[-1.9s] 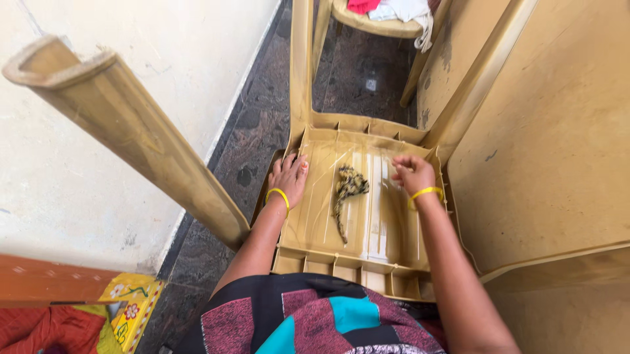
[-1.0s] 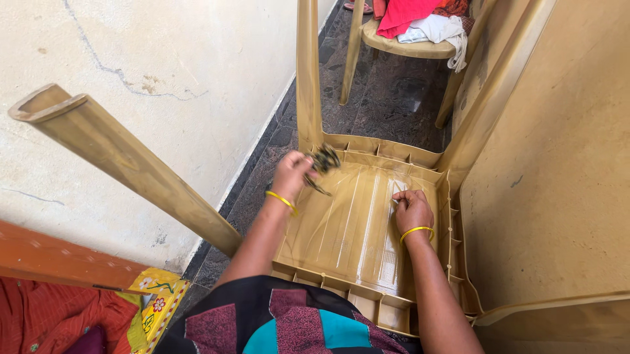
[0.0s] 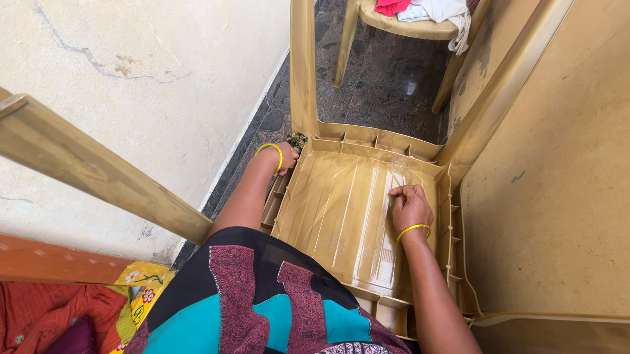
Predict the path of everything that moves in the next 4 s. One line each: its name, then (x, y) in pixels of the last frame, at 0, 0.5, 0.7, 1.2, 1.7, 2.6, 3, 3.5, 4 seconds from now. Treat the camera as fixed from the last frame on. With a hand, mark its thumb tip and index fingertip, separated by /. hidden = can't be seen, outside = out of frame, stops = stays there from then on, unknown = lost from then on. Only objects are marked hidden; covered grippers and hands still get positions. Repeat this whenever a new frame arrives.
yellow and black patterned cloth: (295, 144) (298, 148) (295, 153) (290, 165) (286, 178) (278, 199) (329, 166) (324, 152) (315, 143)
left hand: (291, 162)/(297, 160) (297, 148)/(294, 143) (292, 146)/(286, 147) (288, 178)/(287, 174) (283, 177)/(283, 172) (271, 191)/(274, 191) (309, 182)/(309, 153) (304, 168)/(299, 153) (273, 160)/(276, 143)
right hand: (401, 197)/(393, 196) (401, 193)/(394, 192) (402, 194)/(394, 193) (403, 196)/(394, 196) (402, 196)/(394, 195) (402, 196)/(394, 196) (402, 195)/(393, 195) (329, 177)/(325, 164) (318, 154)/(323, 138)

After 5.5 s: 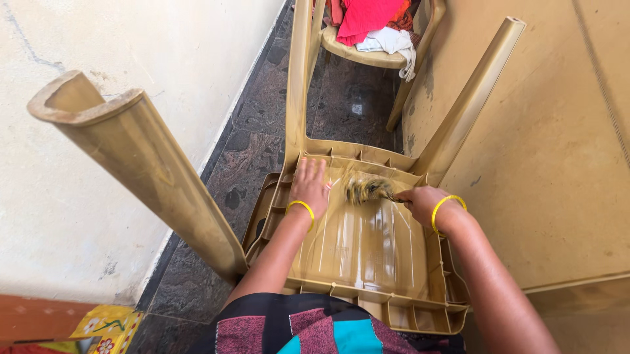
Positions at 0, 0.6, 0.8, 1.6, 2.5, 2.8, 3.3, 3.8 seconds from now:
yellow and black patterned cloth: (368, 190) (364, 196) (358, 189) (313, 139) (334, 146) (340, 146) (365, 148) (391, 144)
left hand: (330, 183)/(322, 159) (336, 175)/(329, 171) (337, 175)/(330, 171) (339, 175)/(328, 165) stops
right hand: (412, 204)/(396, 197) (379, 201)/(377, 185) (376, 185)/(377, 176) (307, 152)/(312, 144) (336, 147)/(340, 147) (348, 148)/(352, 145) (372, 150)/(377, 152) (389, 154)/(395, 157)

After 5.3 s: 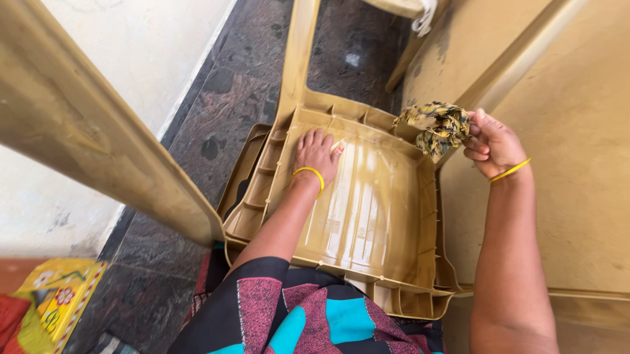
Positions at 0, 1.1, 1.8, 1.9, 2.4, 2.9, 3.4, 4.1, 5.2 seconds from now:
yellow and black patterned cloth: (437, 126) (483, 76) (488, 85) (459, 119) (433, 165) hidden hidden (443, 177) hidden
left hand: (341, 148)/(330, 136) (340, 155)/(330, 141) (338, 151)/(328, 137) (338, 151)/(328, 135) (414, 178)/(434, 161) (447, 188)/(442, 179) (443, 185)/(448, 182) (520, 286)/(511, 260) (442, 189)/(440, 180)
right hand: (479, 115)/(472, 125) (496, 90)/(489, 68) (458, 101)/(486, 80) (433, 129)/(458, 110) (431, 185)/(437, 173) (479, 186)/(495, 177) (446, 179)/(463, 179) (444, 185)/(456, 176) (491, 186)/(496, 179)

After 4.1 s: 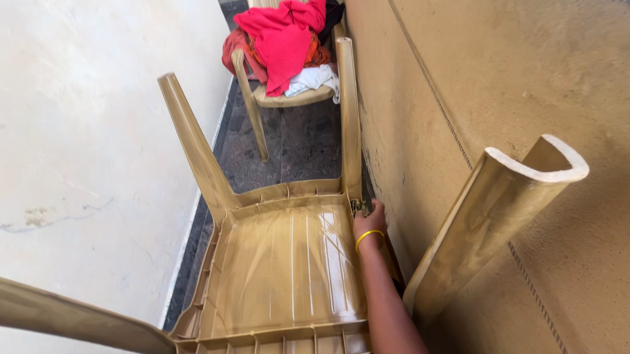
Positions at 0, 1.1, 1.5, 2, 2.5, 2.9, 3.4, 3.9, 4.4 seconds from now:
yellow and black patterned cloth: (359, 206) hidden hidden (340, 215) (339, 211) (313, 217) (308, 230) (311, 213) (278, 212)
left hand: (301, 278)/(306, 260) (369, 215)/(368, 209) (374, 225)/(374, 219) (330, 188)/(326, 177) (349, 230)/(348, 216) (312, 236)/(315, 219) (283, 248)/(291, 244) (303, 225)/(299, 216) (273, 223)/(267, 216)
right hand: (364, 212)/(370, 200) (390, 195)/(394, 188) (381, 200)/(383, 193) (384, 200)/(387, 193) (361, 196)/(360, 193) (328, 238)/(328, 229) (296, 263)/(298, 259) (329, 206)/(332, 198) (300, 222)/(294, 216)

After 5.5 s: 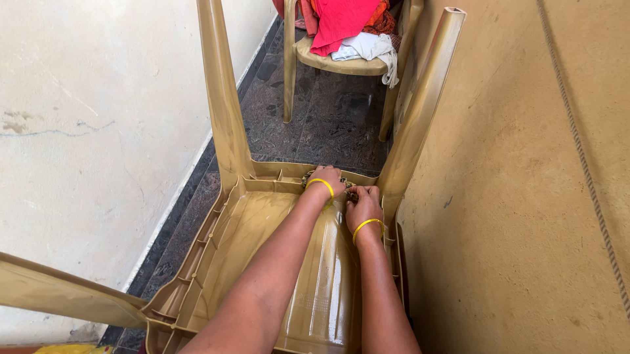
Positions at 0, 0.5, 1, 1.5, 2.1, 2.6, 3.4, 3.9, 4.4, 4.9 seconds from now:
yellow and black patterned cloth: (337, 186) (313, 183) (315, 190) (299, 198) (276, 215) (283, 198) (276, 209) (283, 217) (340, 213) (337, 298)
left hand: (345, 185)/(337, 178) (310, 180)/(301, 177) (302, 179)/(301, 172) (288, 177)/(283, 171) (241, 208)/(223, 189) (280, 207)/(268, 194) (290, 237)/(281, 215) (287, 241)/(282, 219) (327, 238)/(328, 214) (314, 340)/(324, 320)
right hand: (350, 203)/(352, 191) (331, 202)/(325, 192) (329, 204)/(325, 198) (309, 224)/(305, 222) (316, 210)/(311, 202) (317, 216)/(314, 206) (343, 198)/(339, 195) (313, 223)/(306, 213) (361, 225)/(361, 212) (369, 341)/(374, 336)

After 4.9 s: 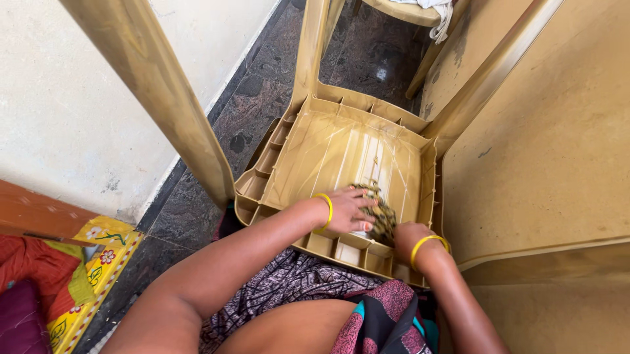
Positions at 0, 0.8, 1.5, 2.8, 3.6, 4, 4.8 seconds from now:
yellow and black patterned cloth: (376, 211) (284, 179) (302, 158) (374, 231) (315, 141) (315, 141) (331, 130)
left hand: (368, 230)/(371, 221) (292, 140)/(298, 136) (298, 131)/(302, 121) (305, 140)/(301, 125) (286, 130)/(297, 122) (325, 186)/(334, 170) (329, 138)/(326, 138)
right hand: (404, 244)/(406, 242) (285, 198)/(283, 198) (307, 164)/(299, 144) (386, 245)/(391, 250) (343, 131)/(342, 139) (358, 143)/(367, 133) (358, 145)/(365, 134)

